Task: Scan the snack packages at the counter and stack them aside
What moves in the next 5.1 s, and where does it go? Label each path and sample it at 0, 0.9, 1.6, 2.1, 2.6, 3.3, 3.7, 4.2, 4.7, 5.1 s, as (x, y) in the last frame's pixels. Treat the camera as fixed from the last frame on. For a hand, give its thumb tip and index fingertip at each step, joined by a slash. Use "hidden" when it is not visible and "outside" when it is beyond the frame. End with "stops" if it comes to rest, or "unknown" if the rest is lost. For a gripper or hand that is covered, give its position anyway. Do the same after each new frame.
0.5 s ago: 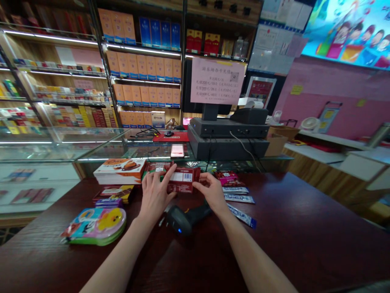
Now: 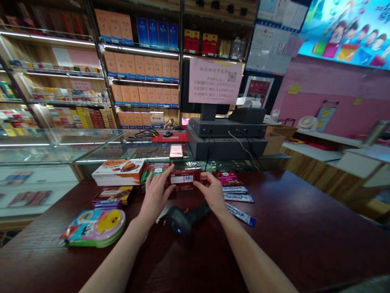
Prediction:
pink and brown snack packet: (183, 179) (179, 181) (181, 177) (176, 174) (169, 168) (162, 164) (160, 165) stops
left hand: (172, 184)/(172, 166) (164, 184)/(166, 177) (158, 187)/(168, 170) (166, 190)/(164, 168) (161, 182)/(158, 165) (151, 176)/(150, 161) (148, 176)/(149, 162) (149, 177)/(149, 164) stops
right hand: (195, 181)/(196, 177) (195, 183)/(195, 180) (191, 189)/(194, 174) (187, 183)/(188, 171) (179, 178)/(181, 167) (168, 173)/(171, 164) (165, 173)/(168, 165) (163, 174)/(168, 167) (163, 174)/(166, 168) (164, 178)/(166, 169)

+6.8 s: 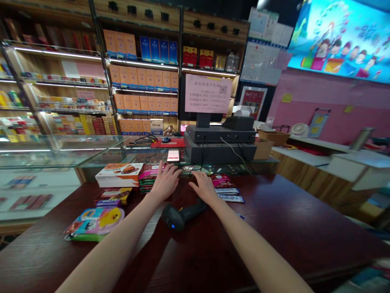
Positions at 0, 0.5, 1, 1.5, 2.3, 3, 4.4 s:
pink and brown snack packet: (221, 180) (221, 180) (219, 179) (219, 180) (220, 182) (212, 175) (175, 173)
left hand: (178, 179)/(182, 171) (200, 185)/(203, 178) (214, 187)/(214, 178) (218, 187)/(215, 178) (221, 187)/(216, 182) (210, 184)/(208, 170) (162, 188)/(165, 170)
right hand: (191, 183)/(191, 172) (215, 185)/(215, 175) (225, 184)/(225, 177) (225, 184)/(227, 178) (228, 185)/(224, 180) (221, 186)/(218, 174) (186, 188)/(183, 172)

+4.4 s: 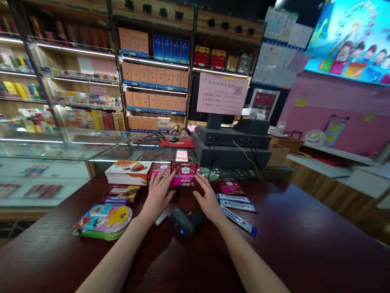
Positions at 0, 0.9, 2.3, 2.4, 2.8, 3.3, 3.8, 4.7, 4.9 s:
pink and brown snack packet: (185, 174) (184, 178) (190, 182) (190, 183) (189, 185) (187, 186) (182, 186) (174, 183) (172, 183)
left hand: (172, 190)/(176, 171) (172, 192)/(174, 175) (176, 191)/(174, 174) (174, 190)/(173, 174) (174, 190)/(172, 171) (178, 196)/(176, 171) (173, 195)/(174, 171) (166, 192)/(166, 170) (166, 192)/(165, 170)
right hand: (196, 192)/(193, 174) (200, 189)/(195, 177) (201, 183)/(202, 183) (200, 182)/(202, 183) (198, 182)/(200, 184) (196, 182)/(197, 183) (193, 185)/(193, 185) (196, 188)/(197, 176) (199, 198)/(196, 186)

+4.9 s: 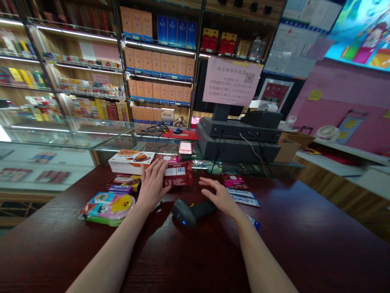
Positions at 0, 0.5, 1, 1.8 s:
black handheld barcode scanner: (190, 212) (191, 212) (191, 209) (197, 192)
right hand: (202, 191)/(199, 178) (201, 224)/(191, 197) (200, 220)/(190, 198) (203, 204)/(200, 178)

